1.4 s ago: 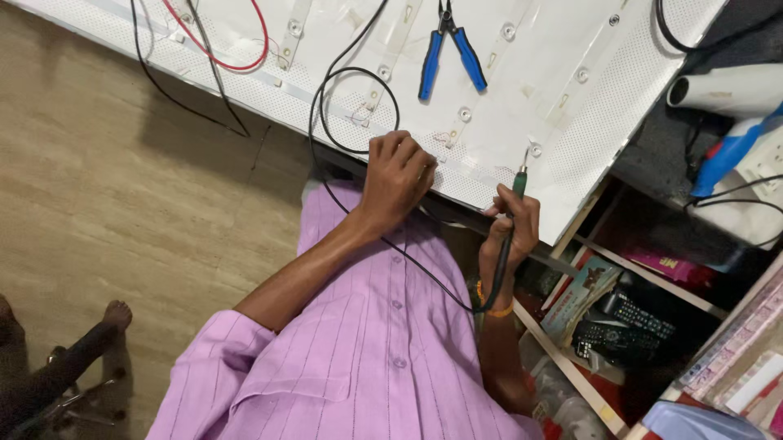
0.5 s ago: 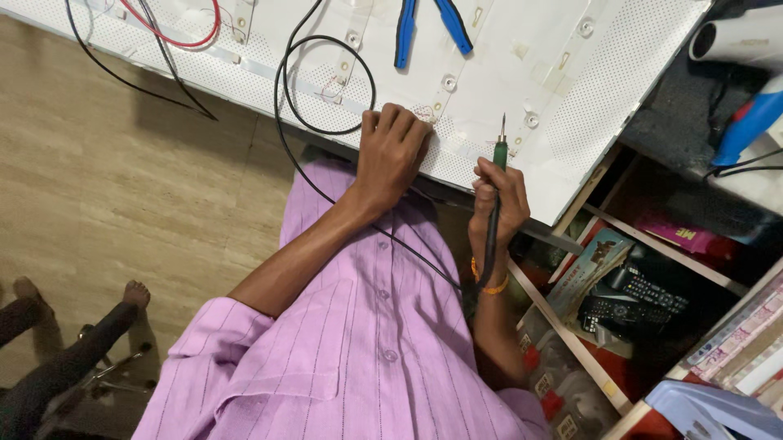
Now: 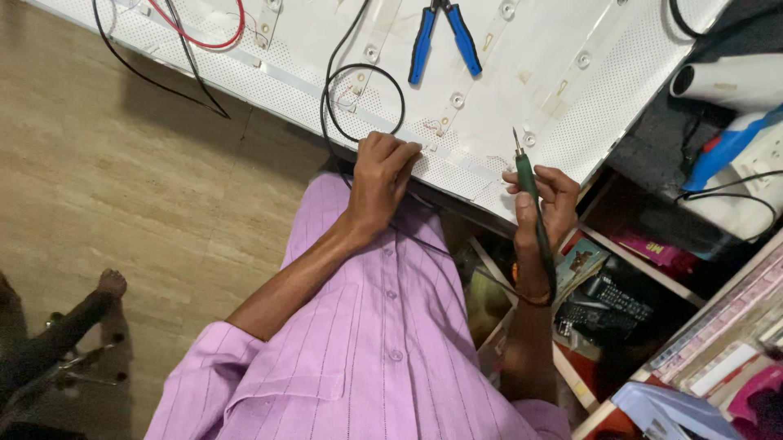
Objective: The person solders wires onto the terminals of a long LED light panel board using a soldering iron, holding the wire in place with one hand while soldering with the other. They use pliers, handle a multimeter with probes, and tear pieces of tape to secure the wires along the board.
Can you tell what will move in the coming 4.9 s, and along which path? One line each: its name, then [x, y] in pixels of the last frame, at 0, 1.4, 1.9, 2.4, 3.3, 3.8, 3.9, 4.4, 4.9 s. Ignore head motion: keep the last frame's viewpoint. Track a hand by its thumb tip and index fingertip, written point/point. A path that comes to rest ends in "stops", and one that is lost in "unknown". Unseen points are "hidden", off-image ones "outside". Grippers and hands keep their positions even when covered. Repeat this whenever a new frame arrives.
green and black soldering iron: [531, 198] [520, 163] [523, 164] [518, 164] [511, 162] [509, 163] [508, 163] [511, 159] [568, 149]
left hand: [417, 158]/[419, 144] [471, 146]/[466, 145] [473, 147]/[469, 146] [470, 142]/[464, 145] [461, 142]/[456, 145] [460, 141]/[454, 145] [459, 140]/[453, 144] [455, 141]/[450, 143] [402, 161]/[393, 159]
right hand: [522, 191]/[537, 170] [510, 160]/[512, 149] [510, 163]/[512, 151] [508, 164]/[502, 155] [502, 163]/[498, 153] [500, 166]/[494, 154] [500, 167]/[495, 155] [499, 160]/[497, 149] [558, 156]/[570, 139]

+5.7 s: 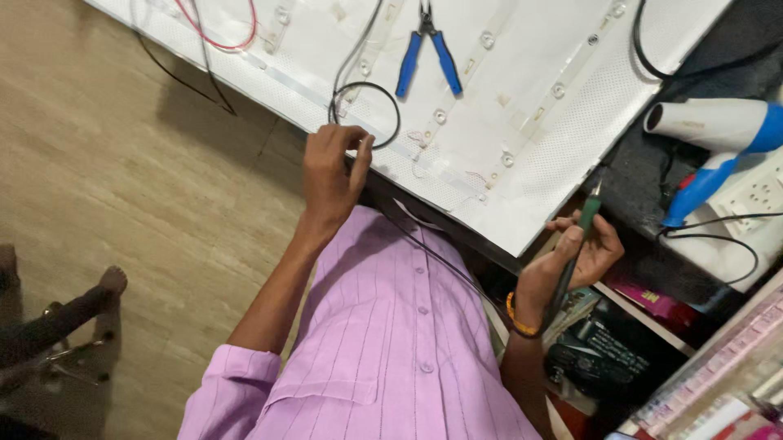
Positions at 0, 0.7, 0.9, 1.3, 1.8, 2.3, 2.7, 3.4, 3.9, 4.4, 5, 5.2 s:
green and black soldering iron: [580, 235] [450, 222] [425, 221] [367, 210] [286, 166] outside outside outside outside stops
left hand: [369, 139]/[364, 138] [308, 198]/[299, 194] [296, 203]/[285, 197] [249, 248]/[247, 235] [181, 315]/[197, 289] [165, 245]/[173, 229] outside outside outside outside outside outside
right hand: [580, 229]/[596, 220] [446, 218]/[471, 209] [424, 216]/[446, 207] [364, 203]/[383, 190] [281, 158]/[285, 139] outside outside outside outside outside outside outside

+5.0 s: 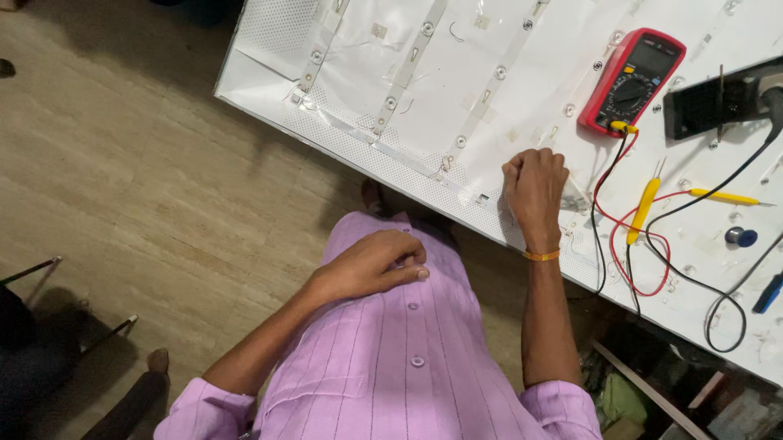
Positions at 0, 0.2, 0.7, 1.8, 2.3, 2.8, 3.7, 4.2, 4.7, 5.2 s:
short thin wire piece: [453, 31] [453, 31] [453, 31] [453, 31] [453, 31] [453, 31] [453, 31] [448, 51] [427, 159] [430, 176]
left hand: [424, 277]/[415, 265] [405, 264]/[397, 255] [391, 258]/[385, 252] [307, 179]/[326, 191] [354, 158]/[362, 168] [339, 176]/[353, 184] [334, 170]/[350, 172] [352, 195]/[357, 199] [417, 160]/[411, 136] [416, 167]/[422, 165]
right hand: [504, 167]/[513, 166] [500, 159]/[500, 163] [423, 112]/[423, 101] [424, 114]/[414, 99] [390, 108]/[381, 94] [432, 140]/[413, 115] [446, 55]/[449, 43] [438, 42]/[440, 56] [434, 154]/[429, 162] [452, 180]/[440, 183]

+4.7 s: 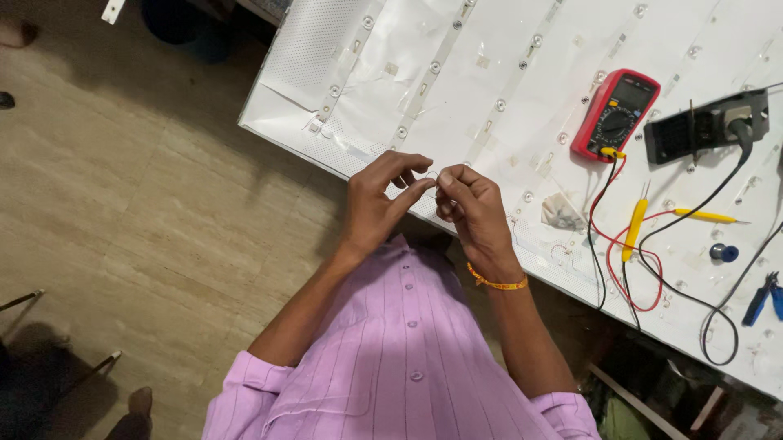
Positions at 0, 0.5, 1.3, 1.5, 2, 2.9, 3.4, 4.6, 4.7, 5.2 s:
green and black soldering iron: [741, 134] [741, 134] [741, 134] [741, 134] [741, 134] hidden hidden hidden hidden outside
short thin wire piece: [436, 183] [442, 200] [586, 291] [654, 344] [731, 406] outside outside [708, 366] [701, 363] [712, 344]
left hand: [432, 183]/[427, 160] [429, 190]/[433, 188] [575, 282]/[579, 279] [645, 330]/[647, 332] [732, 405]/[728, 402] outside outside [714, 372]/[708, 363] [705, 368]/[701, 360] [718, 351]/[712, 342]
right hand: [446, 177]/[441, 185] [462, 202]/[450, 205] [585, 303]/[594, 296] [647, 350]/[651, 345] [723, 413]/[730, 408] outside outside unknown

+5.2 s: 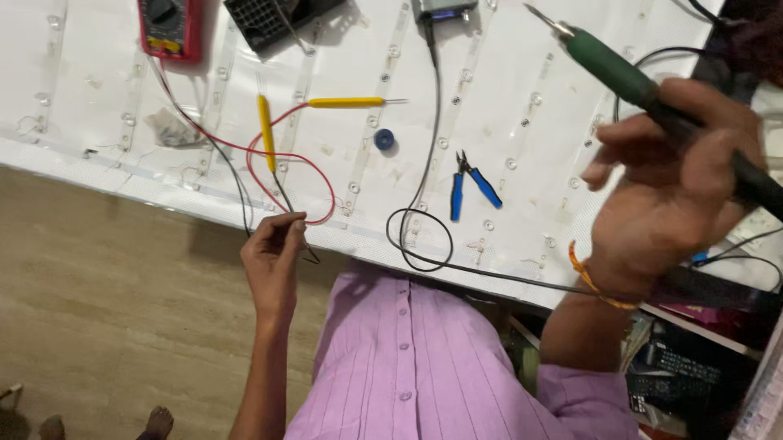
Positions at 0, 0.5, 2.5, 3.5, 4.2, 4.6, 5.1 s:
green and black soldering iron: [648, 98] [651, 321] [616, 299] [568, 284] [592, 283] [597, 312] [567, 311]
blue solder wire spool: [384, 141] [384, 141] hidden [516, 290] [529, 295] [517, 275] [505, 253]
short thin wire piece: [303, 219] [530, 257] [523, 224] stops
left hand: [300, 223]/[301, 216] [525, 263]/[528, 252] [414, 171]/[419, 156] [537, 266]/[540, 279] [562, 300]/[560, 291] [532, 265]/[539, 257] [534, 260]/[537, 252]
right hand: [709, 159]/[652, 113] [677, 346]/[659, 325] [632, 315]/[626, 276] [558, 307]/[585, 303] [574, 292]/[594, 295] [603, 320]/[610, 296] [571, 309]/[580, 301]

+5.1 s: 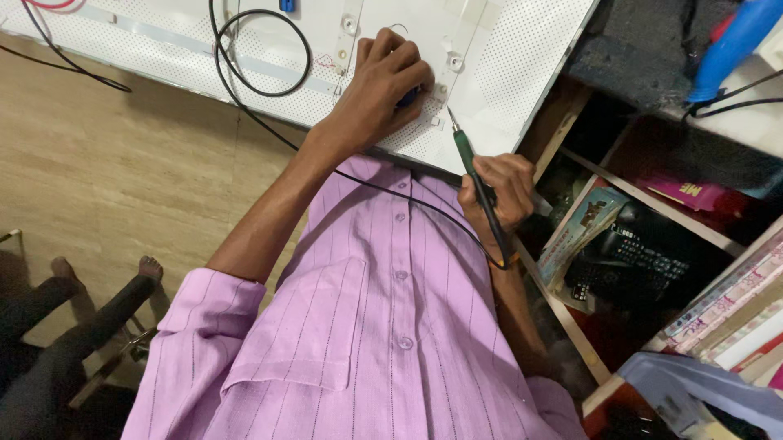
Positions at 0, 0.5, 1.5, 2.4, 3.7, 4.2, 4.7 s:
green and black soldering iron: [475, 177] [471, 173] [475, 170] [478, 170] [478, 170] [499, 170] [511, 169]
blue solder wire spool: [410, 95] [410, 95] [408, 95] [409, 94] [410, 91] [413, 15] outside
right hand: [465, 172]/[476, 162] [463, 169]/[474, 158] [470, 168]/[482, 161] [471, 167]/[481, 163] [474, 167]/[482, 162] [500, 175]/[509, 161] [510, 178]/[522, 160]

